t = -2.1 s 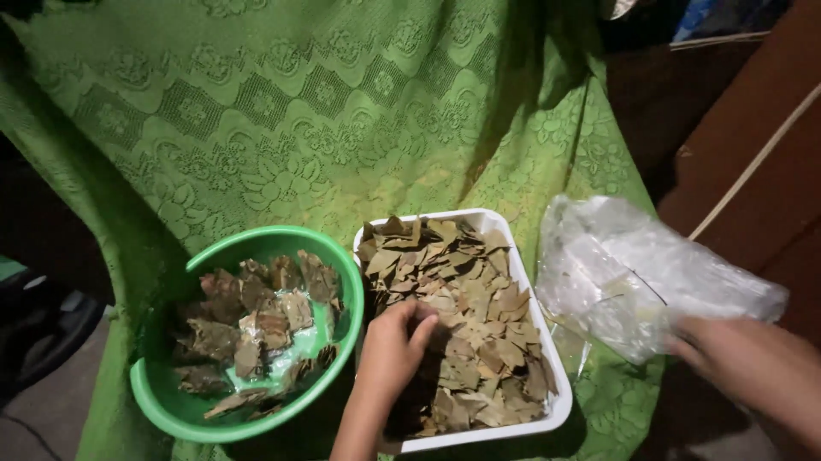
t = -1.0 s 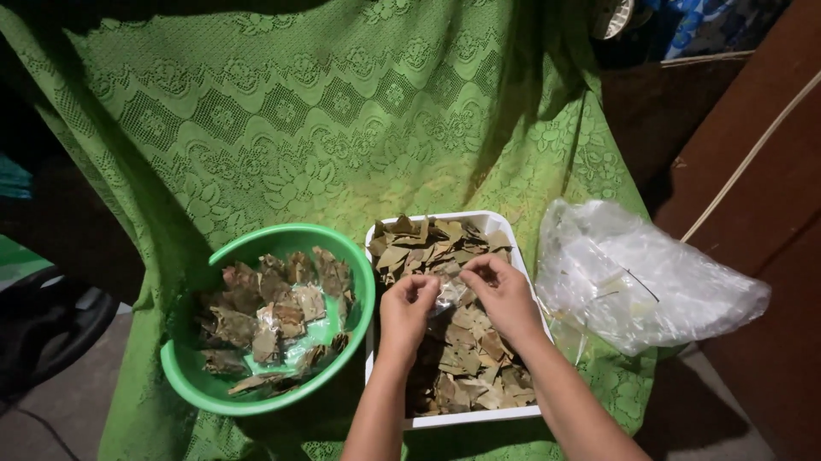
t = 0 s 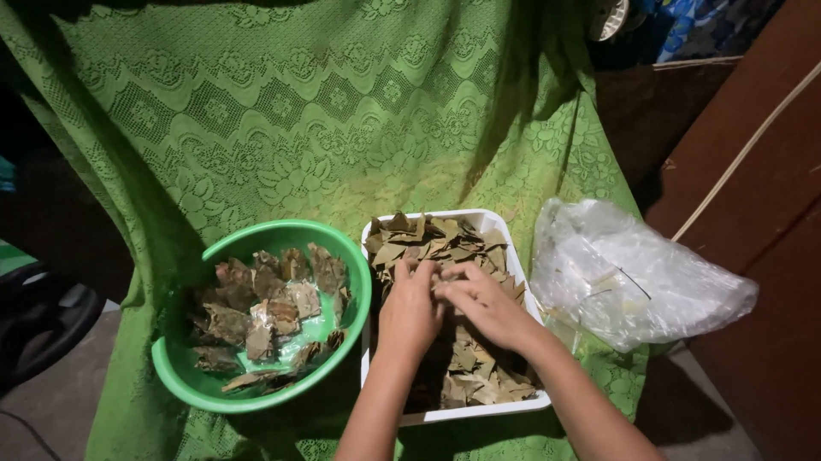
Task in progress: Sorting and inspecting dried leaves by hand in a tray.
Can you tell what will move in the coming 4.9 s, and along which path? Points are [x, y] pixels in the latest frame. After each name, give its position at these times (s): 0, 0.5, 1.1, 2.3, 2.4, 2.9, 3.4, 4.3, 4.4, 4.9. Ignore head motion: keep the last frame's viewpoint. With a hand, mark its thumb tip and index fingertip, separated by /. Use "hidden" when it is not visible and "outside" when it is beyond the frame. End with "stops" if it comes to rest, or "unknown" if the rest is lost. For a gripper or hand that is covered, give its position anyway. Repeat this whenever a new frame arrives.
left hand: [441, 305]/[442, 275] [442, 309]/[427, 299] [453, 319]/[433, 306] [451, 320]/[428, 306] [450, 320]/[429, 306] [451, 319]/[431, 306] [452, 320]/[431, 307] [447, 322]/[427, 305] stops
right hand: [441, 287]/[433, 306] [467, 279]/[463, 275] [475, 271]/[469, 253] [448, 289]/[455, 270] [451, 278]/[454, 269] [454, 286]/[465, 264] [458, 275]/[464, 274] [455, 272]/[453, 264] [454, 274]/[454, 273] [460, 291]/[456, 272]

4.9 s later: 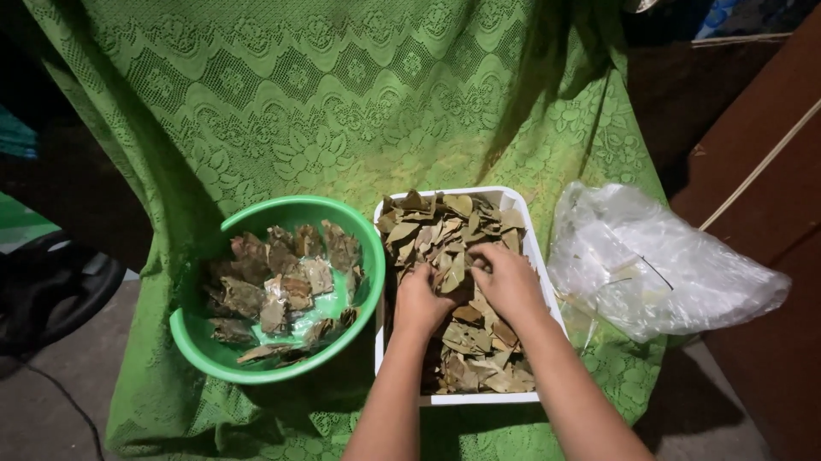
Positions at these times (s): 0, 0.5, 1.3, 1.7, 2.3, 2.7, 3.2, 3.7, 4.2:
left hand: [455, 302]/[439, 282] [462, 305]/[440, 285] [432, 272]/[420, 255] [440, 278]/[421, 268] [440, 277]/[421, 269] [438, 276]/[419, 268] [441, 275]/[420, 268] [445, 274]/[422, 267] [443, 278]/[429, 267]
right hand: [474, 273]/[470, 254] [464, 272]/[456, 254] [462, 266]/[460, 263] [473, 253]/[472, 246] [489, 250]/[487, 237] [494, 249]/[492, 241] [462, 274]/[455, 259] [459, 272]/[455, 265] [473, 254]/[469, 246]

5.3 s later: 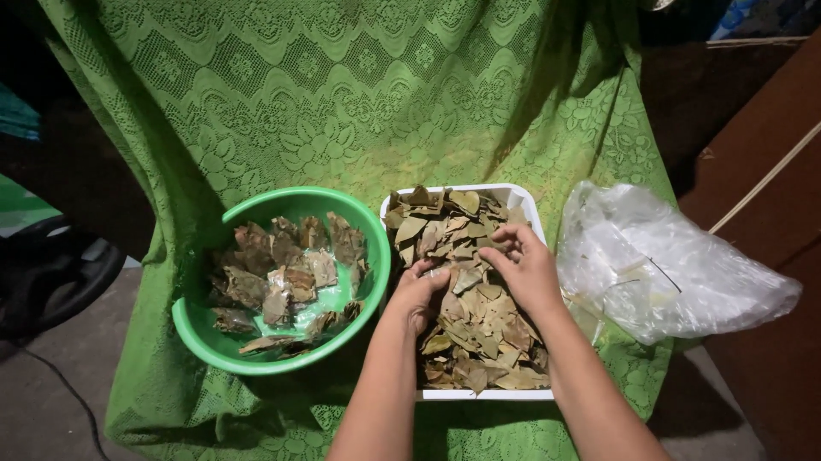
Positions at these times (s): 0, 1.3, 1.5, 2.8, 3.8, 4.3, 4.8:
small clear plastic pouch: [455, 275] [453, 273] [453, 274] [451, 272] [457, 271] [456, 272] [456, 253]
dark dried bay leaf: hidden hidden hidden hidden hidden [496, 246] [533, 222]
left hand: [447, 273]/[431, 264] [447, 275]/[431, 263] [450, 273]/[434, 262] [453, 266]/[436, 259] [451, 274]/[431, 264] [454, 275]/[435, 267] [448, 254]/[409, 236]
right hand: [480, 256]/[494, 237] [477, 267]/[473, 254] [474, 269]/[475, 252] [461, 277]/[465, 248] [480, 240]/[485, 216] [503, 260]/[498, 250] [553, 211]/[560, 204]

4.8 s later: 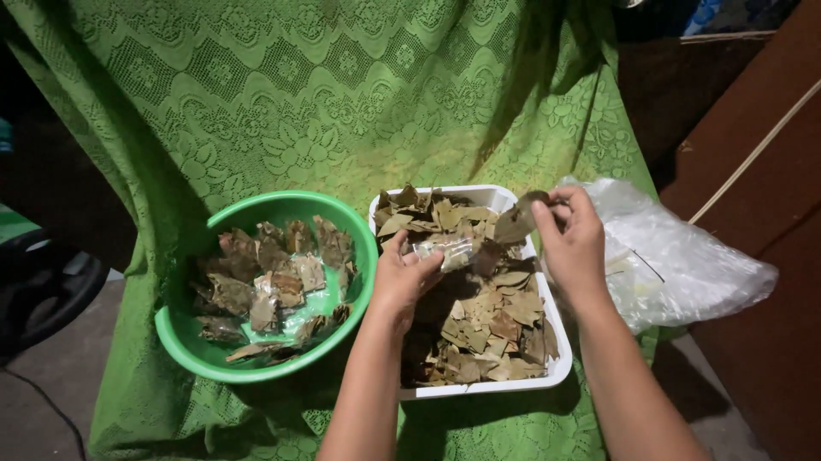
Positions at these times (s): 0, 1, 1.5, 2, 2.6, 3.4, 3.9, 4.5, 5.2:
small clear plastic pouch: [444, 252] [423, 259] [421, 277] [422, 280] [437, 278] [452, 281] [442, 283] [440, 294] [438, 286]
brown dried bay leaf: hidden hidden hidden hidden hidden hidden hidden [465, 273] [520, 268]
left hand: [435, 253]/[396, 236] [419, 252]/[404, 230] [418, 279]/[400, 269] [423, 279]/[405, 271] [423, 279]/[415, 255] [451, 287]/[434, 254] [429, 287]/[422, 254] [430, 295]/[431, 249] [439, 294]/[416, 252]
right hand: [538, 206]/[544, 199] [467, 257]/[463, 251] [477, 260]/[473, 244] [472, 253]/[472, 244] [487, 263]/[485, 259] [464, 281]/[457, 288] [480, 285]/[461, 275] [463, 299]/[457, 270] [512, 277]/[517, 270]

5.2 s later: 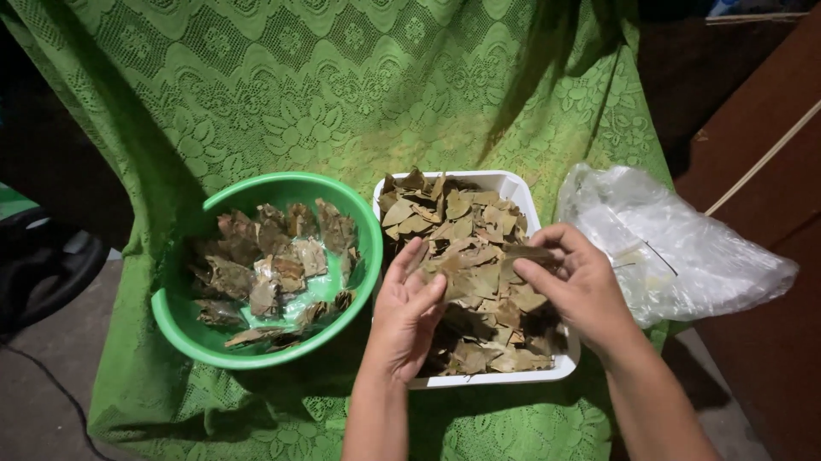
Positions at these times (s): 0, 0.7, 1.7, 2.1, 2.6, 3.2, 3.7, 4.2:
small clear plastic pouch: [445, 274] [456, 270] [462, 273] [466, 275] [462, 274] [458, 273] [458, 275] [461, 268]
brown dried bay leaf: [531, 257] [502, 253] [489, 262] [481, 269] hidden hidden hidden hidden
left hand: [446, 282]/[423, 238] [453, 275]/[419, 237] [460, 277]/[423, 234] [462, 279]/[429, 238] [466, 279]/[434, 238] [464, 282]/[434, 242] [456, 276]/[432, 243] [459, 272]/[438, 244]
right hand: [523, 267]/[528, 260] [497, 267]/[498, 256] [493, 280]/[499, 263] [494, 287]/[496, 274] [487, 275]/[489, 265] [483, 278]/[482, 264] [489, 275]/[483, 265] [476, 283]/[478, 264]

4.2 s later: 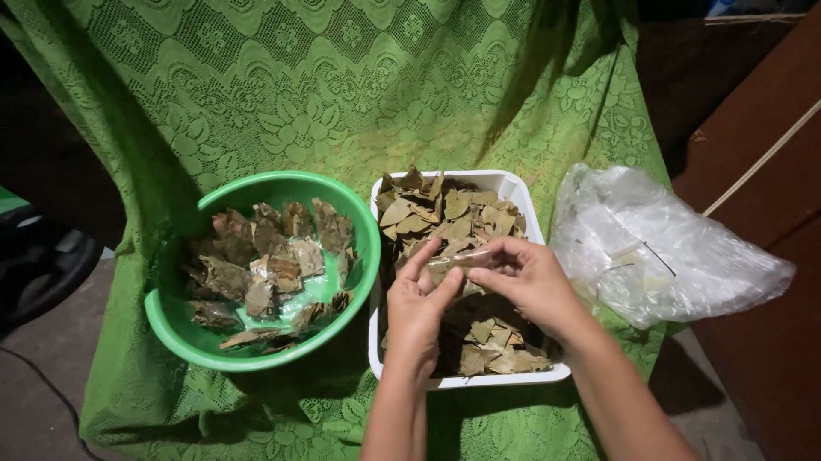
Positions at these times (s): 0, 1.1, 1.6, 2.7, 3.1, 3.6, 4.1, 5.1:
small clear plastic pouch: [459, 266] [425, 264] [440, 268] [455, 270] [460, 279] stops
olive dried bay leaf: hidden hidden [483, 252] [475, 261] [481, 274] [482, 277] [482, 275] hidden
left hand: [457, 270]/[436, 242] [404, 250]/[415, 244] [422, 252]/[433, 245] [438, 261]/[447, 247] [443, 264]/[454, 251] [449, 267]/[454, 252] stops
right hand: [474, 281]/[476, 263] [473, 264]/[476, 252] [483, 245]/[483, 238] [478, 258]/[479, 245] [478, 276]/[476, 267] [479, 270]/[481, 258] [481, 259]/[483, 250] [471, 278]/[478, 262]

